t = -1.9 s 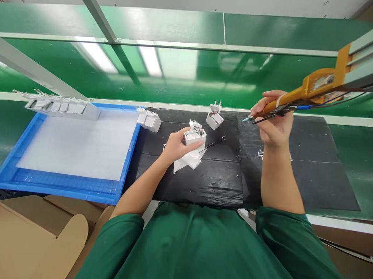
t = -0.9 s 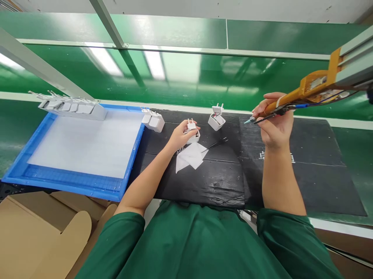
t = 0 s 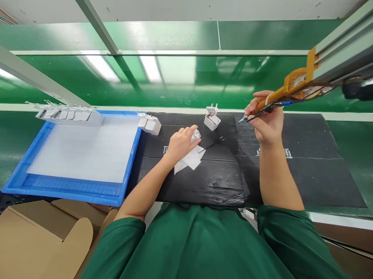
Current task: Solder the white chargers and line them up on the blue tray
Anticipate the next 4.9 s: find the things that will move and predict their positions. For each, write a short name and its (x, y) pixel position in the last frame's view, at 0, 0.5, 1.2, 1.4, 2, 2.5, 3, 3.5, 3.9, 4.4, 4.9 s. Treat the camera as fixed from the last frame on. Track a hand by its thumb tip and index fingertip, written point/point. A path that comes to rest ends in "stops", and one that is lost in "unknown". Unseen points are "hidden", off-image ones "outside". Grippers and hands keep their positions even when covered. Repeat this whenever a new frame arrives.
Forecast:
orange pneumatic dispensing tool: (294, 87) (292, 86) (295, 80) (302, 79) (298, 79) (288, 98) (298, 103) (301, 102) (296, 107) (295, 108) (286, 71)
white charger: (195, 136) (197, 136) (161, 122) (161, 125) stops
white charger: (212, 120) (212, 120) (212, 120) (212, 120) (206, 125) (208, 129) (212, 133) (212, 132) (213, 135) (210, 130) (202, 129)
left hand: (199, 138)/(197, 128) (200, 138)/(196, 128) (187, 125)/(170, 104) (216, 133)/(204, 102) (207, 132)/(212, 115) (209, 135)/(209, 127) (216, 140)/(216, 130) (216, 140)/(216, 131) (221, 143)/(219, 132) (216, 138)/(213, 126) (207, 130)/(204, 124)
right hand: (248, 121)/(255, 97) (248, 123)/(254, 97) (248, 121)/(256, 95) (251, 122)/(256, 96) (250, 119)/(255, 96) (239, 139)/(238, 108) (226, 135)/(235, 111) (225, 141)/(237, 112) (216, 144)/(222, 116) (225, 146)/(224, 116) (232, 120)/(235, 98)

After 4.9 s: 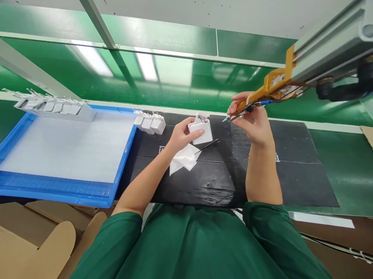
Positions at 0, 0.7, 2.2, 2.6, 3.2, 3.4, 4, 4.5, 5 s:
orange pneumatic dispensing tool: (281, 81) (283, 83) (281, 80) (280, 81) (269, 85) (266, 83) (276, 78) (276, 83) (281, 95)
white charger: (200, 130) (193, 130) (194, 132) (171, 123) (166, 126) stops
white charger: (260, 102) (260, 102) (260, 102) (260, 102) (212, 84) (214, 89) (221, 129) (213, 136) (205, 127)
left hand: (205, 131)/(202, 125) (197, 138)/(193, 130) (198, 137)/(194, 128) (178, 126)/(171, 113) (207, 95)/(195, 79) (207, 99)/(205, 88) (212, 133)/(209, 115) (207, 144)/(207, 133) (207, 136)/(205, 124)
right hand: (230, 122)/(233, 102) (236, 116)/(242, 97) (237, 116)/(237, 98) (236, 118)/(236, 100) (239, 115)/(237, 110) (240, 115)/(237, 111) (236, 117)/(236, 101) (231, 124)/(231, 103) (218, 134)/(224, 107)

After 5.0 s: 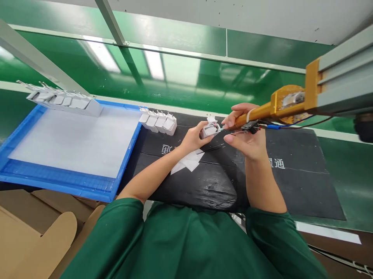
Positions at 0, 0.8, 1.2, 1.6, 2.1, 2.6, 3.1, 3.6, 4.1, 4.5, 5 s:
orange pneumatic dispensing tool: (294, 101) (288, 106) (291, 122) (287, 122) (289, 107) (299, 93) (298, 94) (311, 88) (353, 87) stops
white charger: (210, 129) (212, 130) (215, 137) (214, 136) (203, 128) (206, 130) (207, 131) (207, 134) (209, 140) (206, 139) (216, 150)
black tweezers: (214, 147) (214, 147) (214, 147) (214, 147) (214, 147) (214, 147) (214, 147) (214, 147) (219, 147) (223, 147) (253, 158)
left hand: (212, 138)/(210, 125) (213, 139)/(213, 126) (221, 145)/(217, 135) (222, 146)/(217, 134) (211, 131)/(207, 125) (208, 130)/(205, 126) (209, 131)/(204, 128) (209, 133)/(204, 131) (214, 142)/(209, 137) (213, 141)/(207, 137) (221, 154)/(214, 147)
right hand: (224, 137)/(232, 109) (225, 138)/(232, 112) (223, 146)/(228, 121) (224, 149)/(229, 120) (230, 139)/(232, 114) (234, 130)/(238, 105) (235, 130)/(238, 104) (249, 123)/(256, 105) (220, 154)/(216, 147) (224, 150)/(222, 148) (233, 152)/(241, 148)

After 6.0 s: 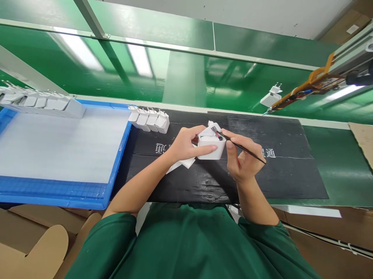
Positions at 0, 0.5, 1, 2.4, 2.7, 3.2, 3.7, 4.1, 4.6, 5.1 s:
white charger: (211, 144) (213, 145) (212, 145) (214, 143) (210, 130) (190, 130) stops
white charger: (271, 98) (271, 98) (271, 98) (271, 98) (271, 98) (271, 98) (202, 90) (223, 123) (244, 129) (242, 129)
black tweezers: (242, 148) (264, 149) (247, 149) hidden (234, 130) (220, 142) (220, 142) (220, 142) hidden hidden
left hand: (218, 149)/(208, 143) (221, 146)/(209, 143) (220, 146)/(206, 146) (219, 145)/(213, 140) (200, 134)/(208, 129) (191, 135)/(190, 126) (193, 136)/(191, 127) (190, 128)/(193, 120) (191, 133)/(192, 125) (193, 134)/(188, 124)
right hand: (226, 145)/(231, 140) (231, 143)/(235, 139) (223, 144)/(221, 139) (238, 140)/(243, 132) (227, 134)/(219, 131) (219, 117)/(218, 104) (199, 102)/(199, 96) (212, 131)/(213, 124) stops

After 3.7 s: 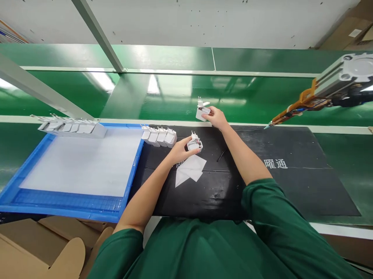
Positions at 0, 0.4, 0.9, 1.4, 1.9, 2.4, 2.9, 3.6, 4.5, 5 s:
white charger: (162, 137) (162, 137) (162, 137) (162, 137) (162, 137) (165, 138) (157, 134) (112, 161) (95, 132) (99, 130)
white charger: (171, 139) (171, 139) (171, 139) (171, 139) (171, 139) (174, 139) (168, 134) (122, 162) (106, 132) (107, 130)
white charger: (195, 143) (195, 142) (194, 144) (195, 143) (177, 140) (181, 141) (179, 133) (133, 160) (117, 132) (118, 131)
white charger: (203, 112) (222, 141) (239, 146) (237, 146) (237, 147) (238, 148) (237, 148) (220, 151) (216, 150) (217, 148)
left hand: (199, 150)/(197, 141) (196, 142)/(199, 134) (197, 146)/(197, 139) (200, 147)/(194, 138) (182, 144)/(164, 129) (184, 146)/(172, 129) (159, 131)/(166, 122) (121, 158)/(109, 148) (125, 136)/(88, 127) (161, 139)/(144, 123)
right hand: (203, 117)/(203, 112) (218, 144)/(218, 136) stops

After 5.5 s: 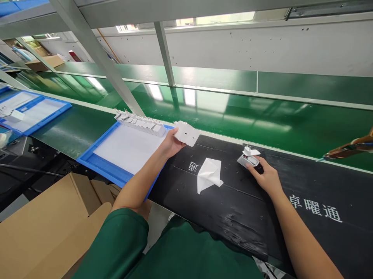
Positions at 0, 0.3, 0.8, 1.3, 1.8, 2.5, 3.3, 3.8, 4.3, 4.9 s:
orange pneumatic dispensing tool: (357, 146) (357, 146) (357, 146) (357, 146) (357, 146) (357, 146) (357, 146) outside (289, 136) (237, 146)
white charger: (248, 159) (249, 159) (248, 159) (249, 159) (240, 161) (241, 162) (234, 161) (228, 164) (226, 156) (229, 157)
pair of white chargers: (186, 133) (181, 130) (167, 131) (168, 129) (173, 132) stops
left hand: (179, 128)/(186, 124) (172, 124)/(181, 124) (174, 134)/(163, 118) (172, 133)/(160, 119) (173, 134)/(153, 116) (249, 171)/(237, 155) (239, 171)/(237, 159) (233, 166)/(233, 160) (230, 163)/(228, 153) (234, 165)/(233, 153)
right hand: (247, 164)/(249, 158) (247, 164)/(250, 158) (247, 164)/(250, 158) (246, 164)/(249, 158) (234, 171)/(237, 158) (232, 172)/(234, 161) (251, 168)/(246, 157) (347, 151)/(364, 143) (262, 153)/(274, 135) (246, 161)/(251, 142)

